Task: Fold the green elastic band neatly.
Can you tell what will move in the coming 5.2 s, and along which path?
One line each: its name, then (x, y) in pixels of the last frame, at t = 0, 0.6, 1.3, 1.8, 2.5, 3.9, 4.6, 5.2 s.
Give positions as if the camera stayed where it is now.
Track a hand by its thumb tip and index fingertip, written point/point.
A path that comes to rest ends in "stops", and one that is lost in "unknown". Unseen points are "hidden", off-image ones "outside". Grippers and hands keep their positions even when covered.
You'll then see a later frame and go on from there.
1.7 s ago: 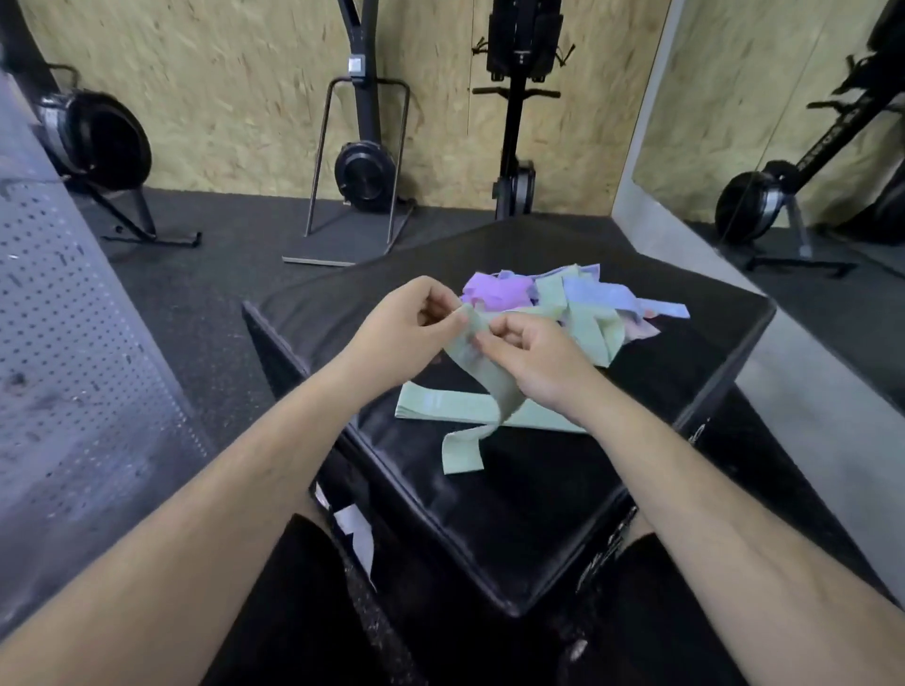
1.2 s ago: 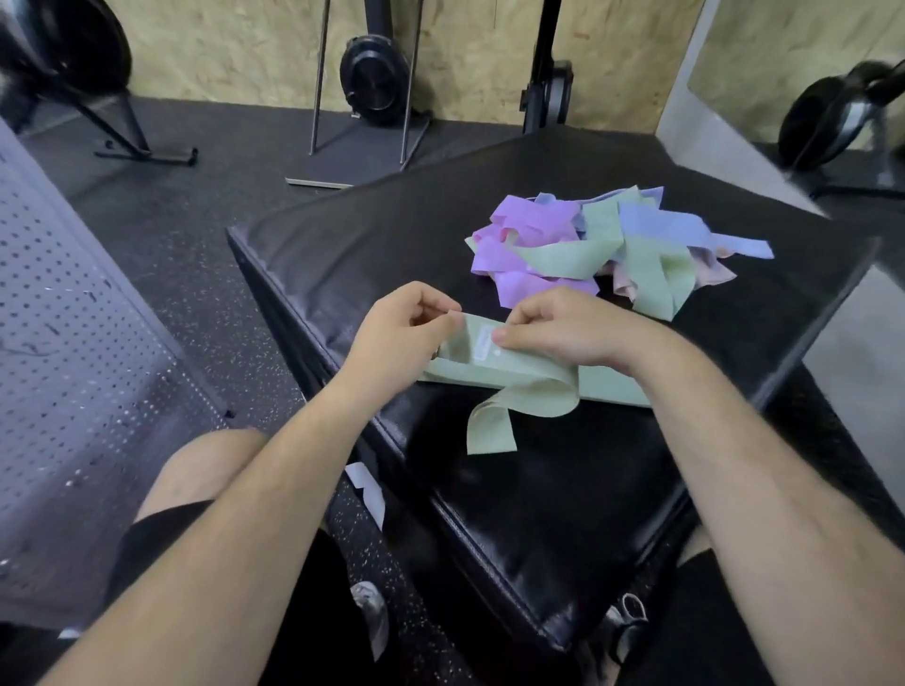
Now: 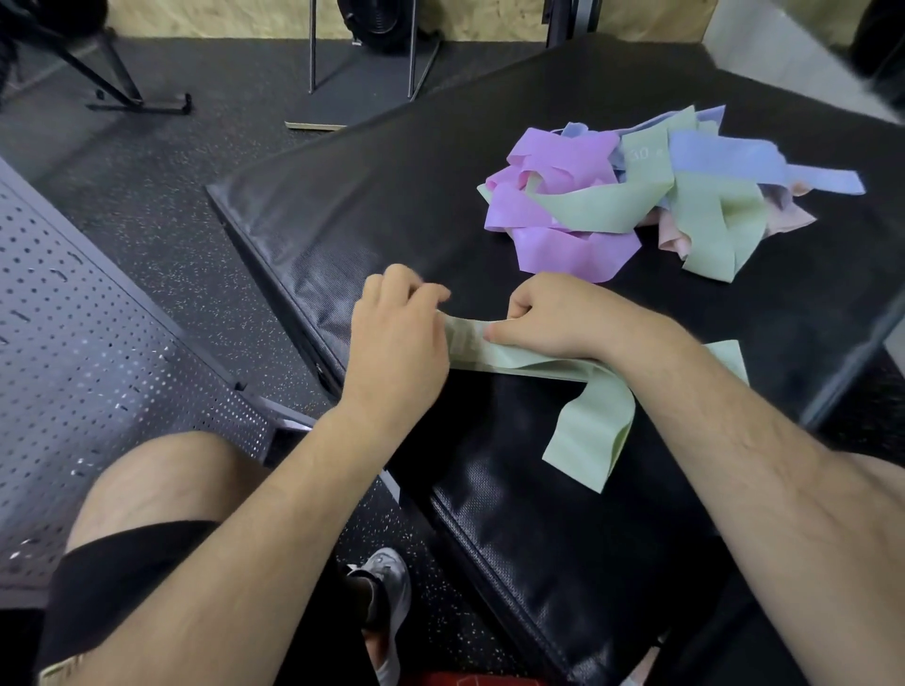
green elastic band: (594, 375) (607, 359) (582, 365) (566, 347) (595, 343) (512, 344) (565, 353) (565, 353)
green elastic band: (720, 223) (720, 223) (720, 223) (720, 223) (720, 223) (720, 223) (720, 223) (734, 209)
left hand: (429, 316)/(438, 297) (484, 340)/(473, 297) (509, 341)/(502, 299) (549, 348)/(535, 303) (613, 364)/(596, 308) (670, 369)/(682, 331) (709, 316)/(717, 295) (725, 270)/(743, 234)
right hand: (485, 331)/(527, 333) (522, 326)/(558, 342) (544, 343)/(587, 340) (583, 338)/(622, 346) (598, 349)/(642, 352) (709, 364)/(709, 364) (729, 293)/(706, 302) (764, 257)/(750, 243)

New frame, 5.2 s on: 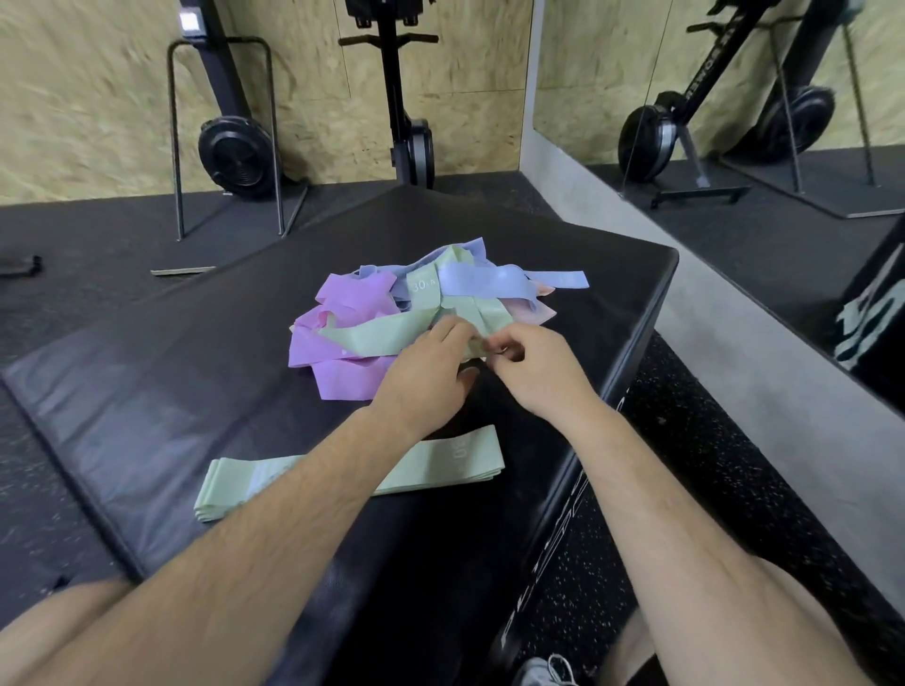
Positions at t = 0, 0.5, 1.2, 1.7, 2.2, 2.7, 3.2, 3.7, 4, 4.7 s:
green elastic band: (478, 320) (460, 251) (353, 313) (376, 505) (382, 446) (388, 461) (396, 471) (391, 464) (365, 462) (377, 460)
left hand: (471, 370)/(475, 341) (445, 186)/(450, 199) outside (231, 429)/(232, 424) (209, 440)/(197, 443) (234, 453)/(223, 449) (225, 468)/(220, 450) (283, 476)/(280, 445) (290, 484)/(280, 434) (353, 479)/(345, 430)
right hand: (493, 356)/(481, 347) (482, 202)/(466, 163) outside/(340, 16) (238, 452)/(276, 479) (273, 448)/(318, 455) (290, 458)/(333, 452) (287, 468)/(328, 458) (300, 460)/(337, 461) (338, 450)/(377, 452) (364, 464)/(392, 459)

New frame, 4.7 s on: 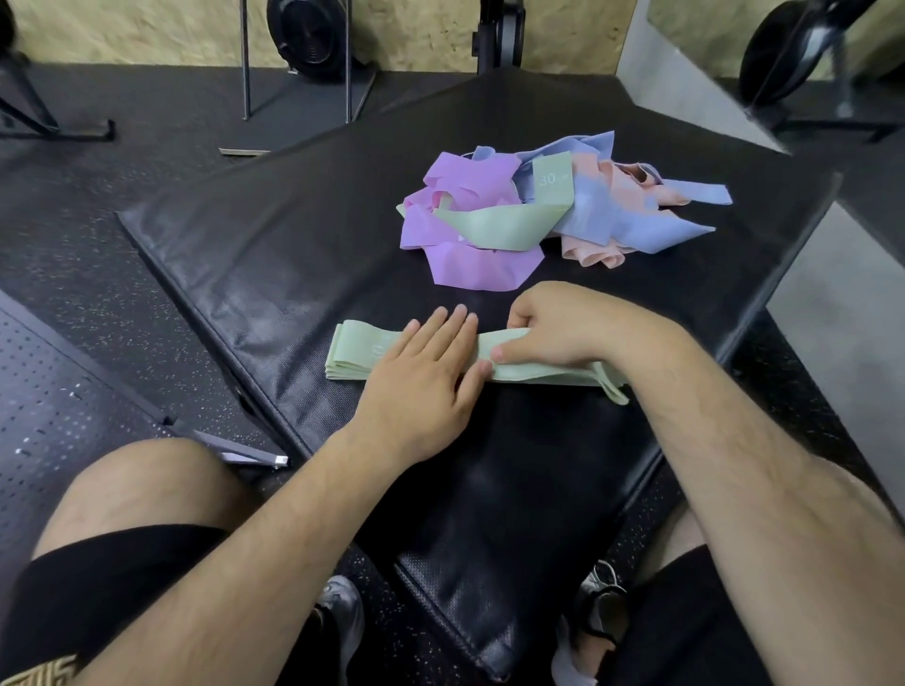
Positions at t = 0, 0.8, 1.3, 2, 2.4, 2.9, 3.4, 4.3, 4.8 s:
green elastic band: (492, 352) (440, 353) (441, 353) (428, 354) (478, 360) stops
green elastic band: (516, 223) (516, 223) (516, 223) (516, 223) (516, 223) (516, 223) (512, 238) (611, 248) (518, 383)
left hand: (483, 362)/(467, 316) (552, 361)/(534, 314) (549, 355)/(539, 303) (558, 382)/(557, 334) (564, 341)/(552, 300) (493, 261)/(492, 233) (494, 250)/(506, 209) (489, 238)/(505, 227) (431, 373)/(426, 374)
right hand: (489, 352)/(517, 351) (541, 350)/(564, 354) (607, 338)/(600, 333) (590, 387)/(577, 344) (567, 333)/(559, 298) (520, 254)/(505, 263) (534, 235)/(516, 226) (615, 231)/(583, 150) (510, 372)/(529, 413)

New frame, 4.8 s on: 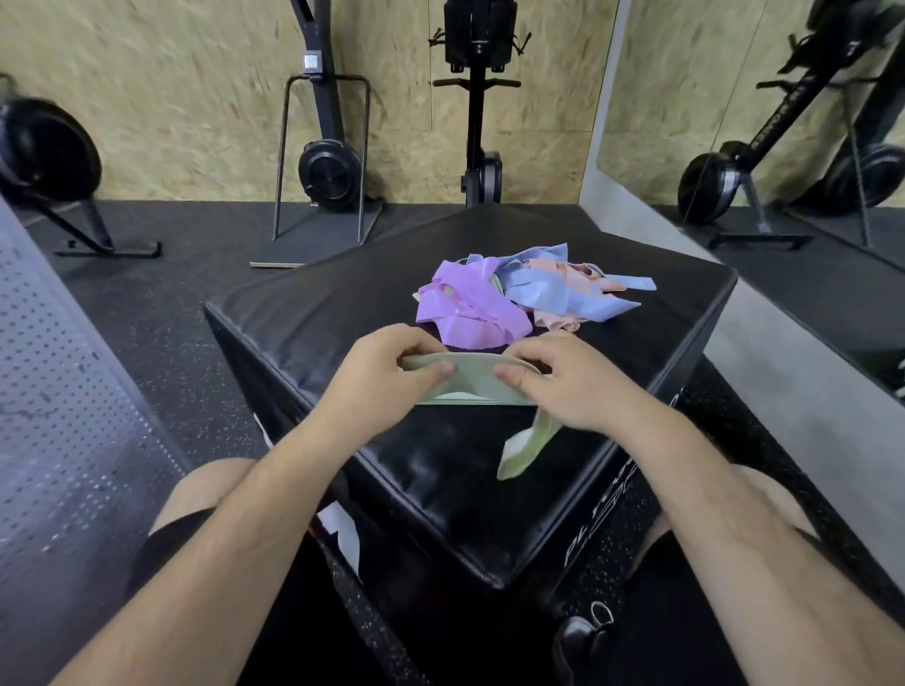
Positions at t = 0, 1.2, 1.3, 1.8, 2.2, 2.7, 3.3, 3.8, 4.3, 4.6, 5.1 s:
green elastic band: (502, 382) (495, 402) (495, 401) (503, 407) (499, 390) (486, 392) (490, 388) (489, 391) (445, 387) (442, 387) (494, 387)
left hand: (450, 366)/(448, 365) (402, 362)/(401, 359) (400, 366)/(401, 363) (425, 380)/(420, 363) (437, 381)/(424, 362) (440, 382)/(433, 365) (481, 392)/(471, 362) (483, 392)/(472, 361) (533, 396)/(532, 370) (535, 395)/(533, 368) (509, 402)/(504, 369)
right hand: (496, 367)/(508, 387) (439, 375)/(450, 376) (439, 377)/(450, 377) (435, 376)/(450, 377) (478, 380)/(486, 382) (495, 382)/(501, 384) (511, 381)/(513, 383) (541, 386)/(558, 385) (554, 373)/(555, 367) (559, 382)/(554, 370) (511, 408)/(502, 373)

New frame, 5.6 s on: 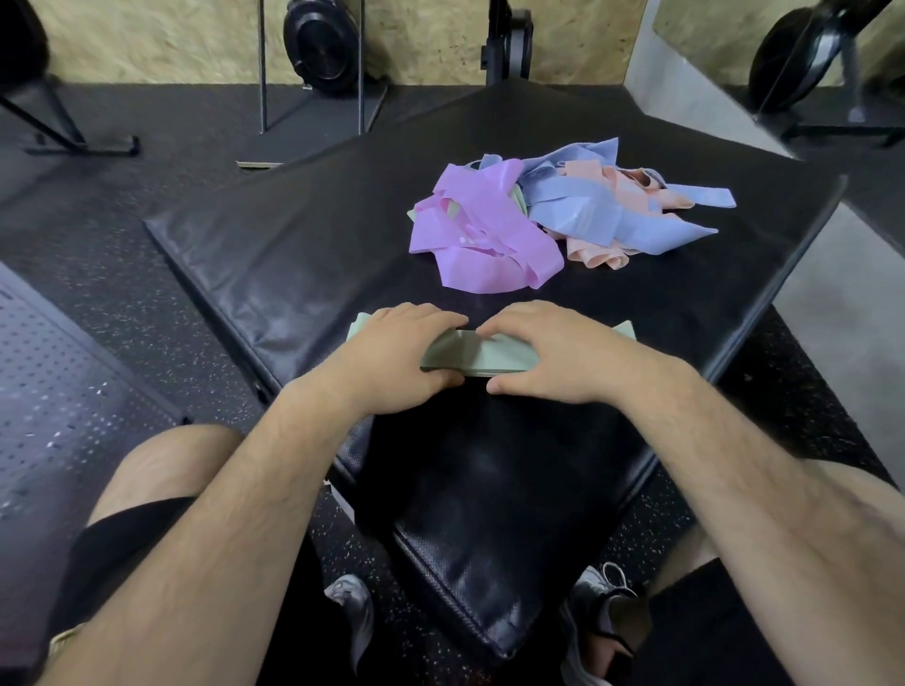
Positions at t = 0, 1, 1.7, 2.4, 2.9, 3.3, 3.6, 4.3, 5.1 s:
green elastic band: hidden hidden (531, 176) outside (562, 248) (513, 344) (521, 354) (506, 344) (502, 367)
left hand: (461, 372)/(465, 313) (519, 214)/(522, 219) (519, 150)/(523, 153) outside outside (488, 168)/(488, 190) (411, 237)/(406, 255) (372, 293)/(370, 292) (376, 332)/(389, 298)
right hand: (485, 384)/(474, 333) (541, 228)/(522, 214) (557, 194)/(537, 185) outside outside (474, 229)/(469, 260) (455, 281)/(476, 308) (424, 317)/(463, 329) (417, 328)/(450, 331)

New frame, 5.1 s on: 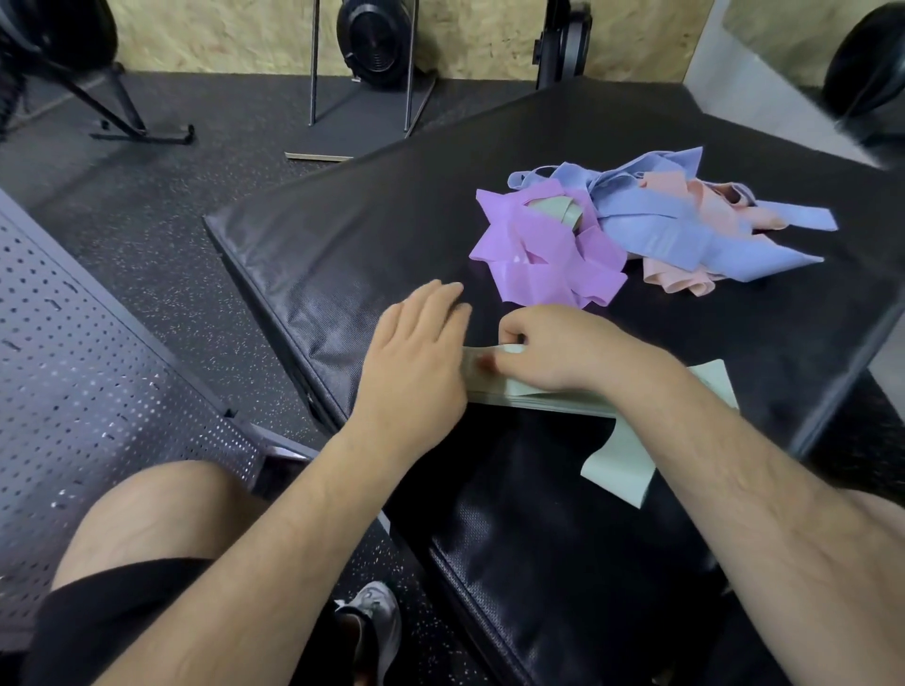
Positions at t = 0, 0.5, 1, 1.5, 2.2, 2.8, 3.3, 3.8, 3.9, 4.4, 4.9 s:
green elastic band: (566, 396) (578, 375) (556, 385) (563, 371) (498, 368) (500, 369) (562, 394) stops
green elastic band: (557, 211) (557, 211) (557, 211) (557, 211) (557, 211) (557, 211) (557, 211) (557, 211) (557, 211) (553, 208) (534, 185)
left hand: (441, 356)/(455, 319) (473, 361)/(464, 328) (478, 360)/(463, 306) (552, 380)/(531, 329) (623, 389)/(602, 345) (628, 387)/(640, 347) (617, 317)/(621, 305) (559, 248)/(551, 235) (553, 241)/(548, 228) (531, 217)/(533, 192) (520, 212)/(519, 202)
right hand: (482, 353)/(518, 359) (528, 357)/(574, 363) (545, 370)/(594, 374) (599, 362)/(629, 372) (635, 382)/(652, 379) (689, 394)/(689, 390) (627, 299)/(612, 302) (581, 245)/(560, 227) (585, 231)/(562, 216) (558, 224)/(541, 212) (563, 185)/(536, 162)

